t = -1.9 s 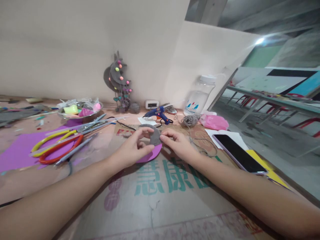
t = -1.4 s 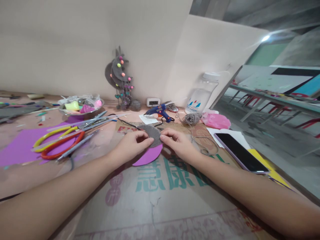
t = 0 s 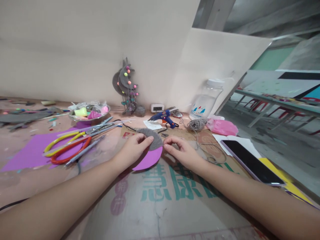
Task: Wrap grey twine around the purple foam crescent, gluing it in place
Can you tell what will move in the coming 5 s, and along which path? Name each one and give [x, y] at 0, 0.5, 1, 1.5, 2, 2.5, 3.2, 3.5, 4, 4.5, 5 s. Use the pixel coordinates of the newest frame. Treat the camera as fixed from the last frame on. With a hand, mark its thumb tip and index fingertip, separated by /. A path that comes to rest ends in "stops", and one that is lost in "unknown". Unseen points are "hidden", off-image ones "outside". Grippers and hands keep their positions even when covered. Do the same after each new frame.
left hand: [155, 137]/[147, 147] [155, 138]/[149, 148] [158, 141]/[151, 150] [156, 140]/[150, 150] [156, 139]/[150, 149] [155, 139]/[150, 149] [154, 138]/[149, 149] [155, 139]/[149, 149] [155, 138]/[150, 148] [159, 143]/[153, 152] [159, 145]/[155, 152]
right hand: [163, 145]/[164, 149] [164, 143]/[164, 149] [164, 144]/[164, 148] [167, 139]/[164, 145] [164, 145]/[164, 147] [166, 141]/[162, 145] [170, 138]/[171, 142] [169, 139]/[171, 143] [164, 144]/[162, 143] [165, 145]/[166, 150] [164, 146]/[165, 151]

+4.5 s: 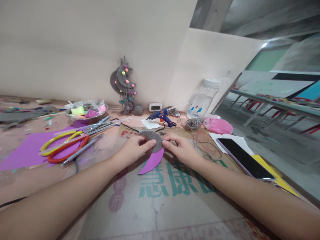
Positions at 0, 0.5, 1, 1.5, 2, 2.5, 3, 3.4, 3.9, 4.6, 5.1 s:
purple foam crescent partly wrapped in twine: [158, 149] [157, 150] [154, 151] [153, 150] [149, 148] stops
pink utility knife: [162, 133] [162, 133] [166, 135] [174, 129] [165, 144] stops
left hand: [157, 141]/[151, 150] [156, 143]/[152, 149] [154, 142]/[148, 151] [153, 140]/[146, 149] [151, 137]/[144, 145] [152, 137]/[145, 145] [152, 137]/[145, 145] [152, 138]/[146, 146] [153, 139]/[145, 147] stops
right hand: [162, 142]/[163, 147] [162, 144]/[163, 148] [171, 135]/[168, 130] [175, 131]/[171, 131] [166, 148]/[161, 140] stops

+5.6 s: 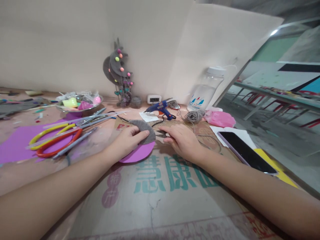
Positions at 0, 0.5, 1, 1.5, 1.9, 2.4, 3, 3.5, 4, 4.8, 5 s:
left hand: [150, 132]/[139, 140] [150, 132]/[140, 140] [150, 132]/[140, 140] [151, 134]/[141, 141] [150, 135]/[143, 143] [151, 134]/[142, 143] [152, 134]/[144, 143] [152, 135]/[146, 143] [152, 135]/[149, 141] [152, 136]/[150, 141] [152, 136]/[151, 141]
right hand: [164, 140]/[160, 130] [162, 142]/[158, 134] [162, 141]/[159, 135] [163, 139]/[159, 133] [162, 140]/[158, 134] [164, 139]/[159, 133] [164, 139]/[159, 133] [164, 139]/[159, 133] [163, 139]/[159, 134] stops

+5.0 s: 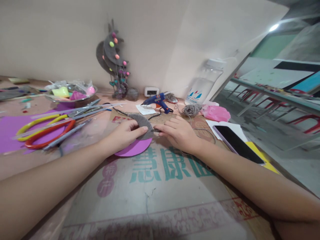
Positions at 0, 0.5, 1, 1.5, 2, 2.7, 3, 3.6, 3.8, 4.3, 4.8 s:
purple foam crescent partly wrapped in twine: [145, 138] [147, 136] [147, 135] [147, 132] [157, 120] [152, 123] [156, 129] [156, 125] [155, 124] [147, 118] [146, 118]
blue hot glue gun: [158, 100] [158, 100] [158, 100] [158, 100] [158, 100] [158, 100] [158, 100] [158, 100] [164, 95] [183, 112] [174, 129]
pink utility knife: [158, 131] [164, 119] [169, 129] [172, 128] [173, 128] [175, 128] [175, 128] [175, 128] [175, 128] [175, 128] hidden
left hand: [149, 128]/[148, 133] [150, 127]/[143, 135] [150, 125]/[142, 133] [149, 123]/[142, 132] [150, 124]/[144, 127] [149, 120]/[142, 127] [149, 120]/[144, 129] [150, 123]/[145, 129] [148, 121]/[145, 127] [142, 115]/[139, 119] [141, 115]/[139, 119]
right hand: [160, 133]/[155, 128] [165, 123]/[160, 111] [156, 131]/[156, 132] [158, 128]/[156, 130] [159, 129]/[163, 132] [169, 115]/[172, 116] [174, 115]/[173, 111] [158, 107]/[161, 104] [162, 104]/[164, 104] [174, 118]/[174, 121] [166, 134]/[171, 135]

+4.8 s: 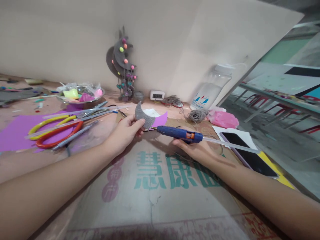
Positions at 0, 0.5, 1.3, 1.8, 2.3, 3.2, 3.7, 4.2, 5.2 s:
blue hot glue gun: [181, 135] [181, 135] [180, 135] [179, 134] [180, 134] [181, 132] [184, 128] [183, 129] [181, 132]
right hand: [172, 139]/[177, 140] [170, 140]/[177, 140] [170, 140]/[177, 140] [170, 139]/[176, 139] [170, 140]/[176, 140] [172, 134]/[177, 136] [173, 132]/[176, 132] unknown

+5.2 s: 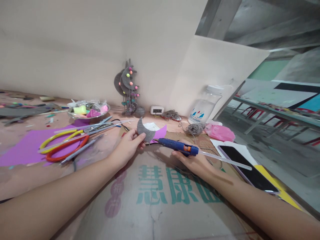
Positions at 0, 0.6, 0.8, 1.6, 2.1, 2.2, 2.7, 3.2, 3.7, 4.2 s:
purple foam crescent partly wrapped in twine: [153, 135] [153, 136] [153, 136] [154, 137] [155, 136] [155, 136] [161, 142] [160, 140] [156, 138] [157, 142]
blue hot glue gun: [179, 147] [179, 144] [180, 143] [181, 141] [190, 134] [194, 129] [184, 120] [163, 118] stops
left hand: [149, 133]/[145, 136] [150, 134]/[147, 136] [150, 134]/[146, 136] [150, 135]/[147, 136] [150, 135]/[147, 137] [150, 135]/[147, 137] [156, 139]/[152, 140] [155, 138]/[151, 139] [151, 136]/[146, 129] [153, 137]/[153, 138]
right hand: [172, 150]/[178, 153] [172, 148]/[174, 146] [173, 146]/[174, 145] [173, 144]/[174, 143] [183, 136]/[182, 146] [188, 131]/[183, 139] [180, 123]/[179, 125] [160, 125]/[164, 125] [171, 137]/[167, 139] [156, 152]/[154, 156]

